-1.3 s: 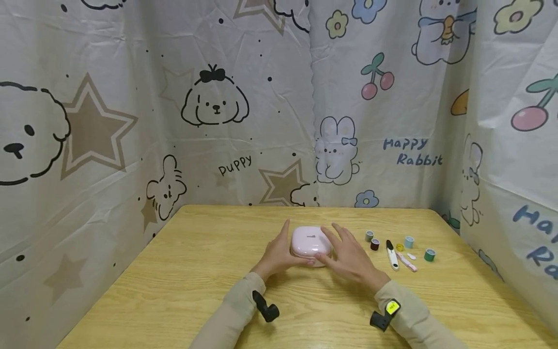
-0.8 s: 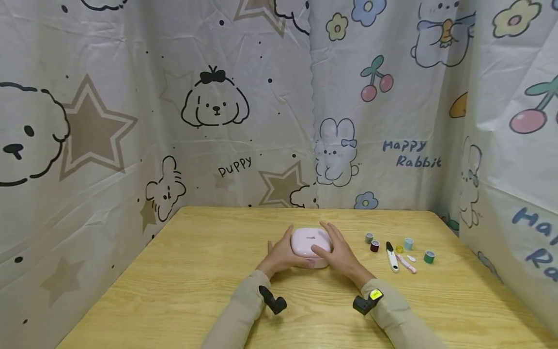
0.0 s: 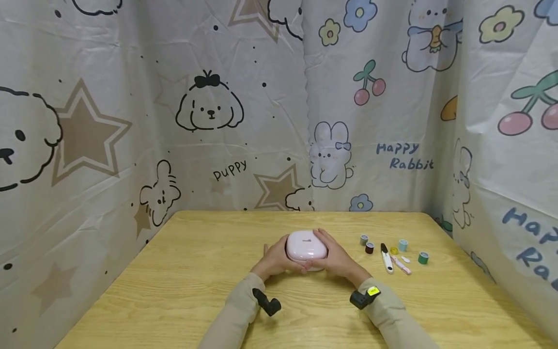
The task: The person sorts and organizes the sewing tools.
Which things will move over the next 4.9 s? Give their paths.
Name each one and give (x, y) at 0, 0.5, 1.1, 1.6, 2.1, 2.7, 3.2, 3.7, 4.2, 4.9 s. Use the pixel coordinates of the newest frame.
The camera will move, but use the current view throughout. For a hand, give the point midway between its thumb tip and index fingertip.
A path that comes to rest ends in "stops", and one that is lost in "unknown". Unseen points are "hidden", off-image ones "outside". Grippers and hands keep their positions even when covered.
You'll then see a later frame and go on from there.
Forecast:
right hand: (309, 243) (309, 243) (308, 243) (308, 242) (307, 241) (308, 240) (308, 238) (310, 236) (310, 233) (311, 230)

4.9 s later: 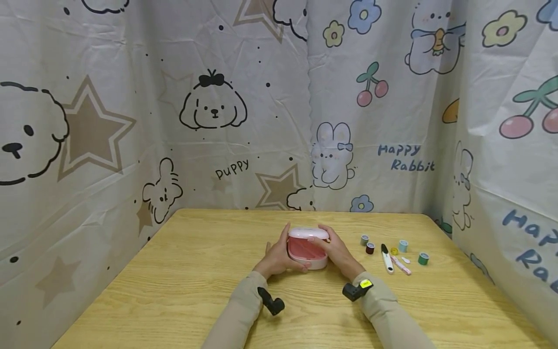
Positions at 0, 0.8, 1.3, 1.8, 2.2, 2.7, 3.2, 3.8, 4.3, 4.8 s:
right hand: (313, 229) (314, 226) (314, 224) (313, 223) (315, 222) (316, 219) (317, 216) (321, 213) stops

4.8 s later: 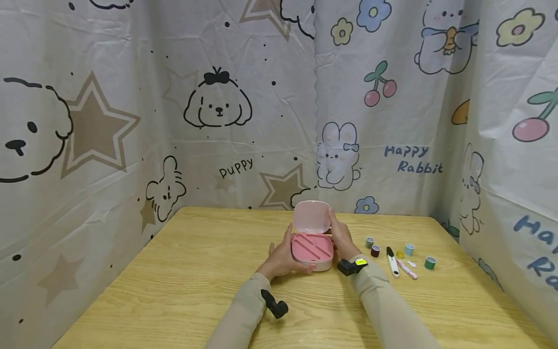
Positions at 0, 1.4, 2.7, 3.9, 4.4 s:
right hand: (327, 214) (327, 218) (331, 219) (311, 236) (309, 242)

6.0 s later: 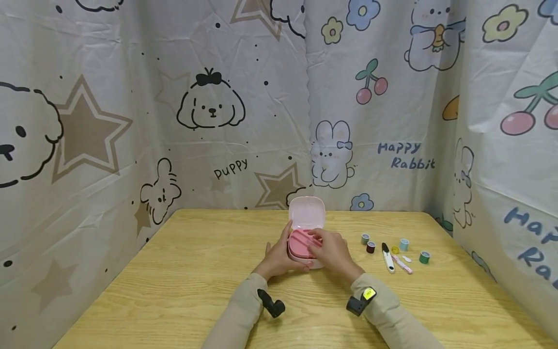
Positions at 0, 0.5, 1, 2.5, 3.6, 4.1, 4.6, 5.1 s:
pink insert tray: (303, 243) (306, 240) (311, 237) (338, 237) (347, 249) (346, 253) stops
right hand: (305, 237) (309, 236) (313, 233) (339, 232) (348, 242) (347, 246) stops

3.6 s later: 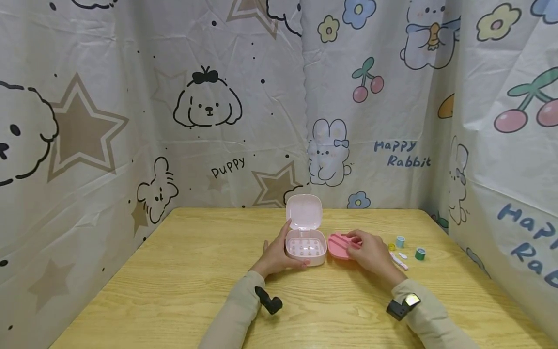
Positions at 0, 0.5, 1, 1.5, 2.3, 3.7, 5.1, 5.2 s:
right hand: (345, 239) (344, 243) (343, 244) (343, 246) (343, 249) (354, 234) (362, 237) (363, 237)

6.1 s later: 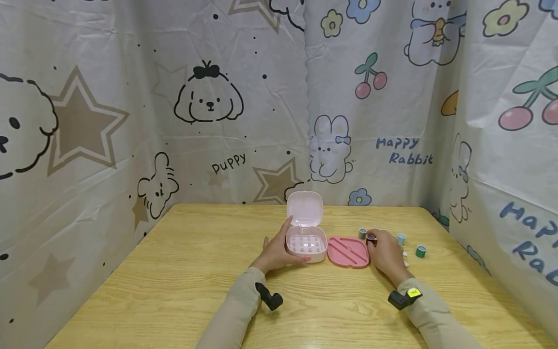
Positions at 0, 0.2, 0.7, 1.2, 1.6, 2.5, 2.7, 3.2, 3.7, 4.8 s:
dark maroon thread spool: (371, 238) (371, 237) (371, 237) (369, 234) (361, 230) (341, 225) (335, 224) (328, 224) (323, 225) (314, 232)
right hand: (364, 235) (365, 234) (366, 233) (363, 230) (355, 226) (336, 222) (330, 222) (324, 221) (318, 223) (311, 231)

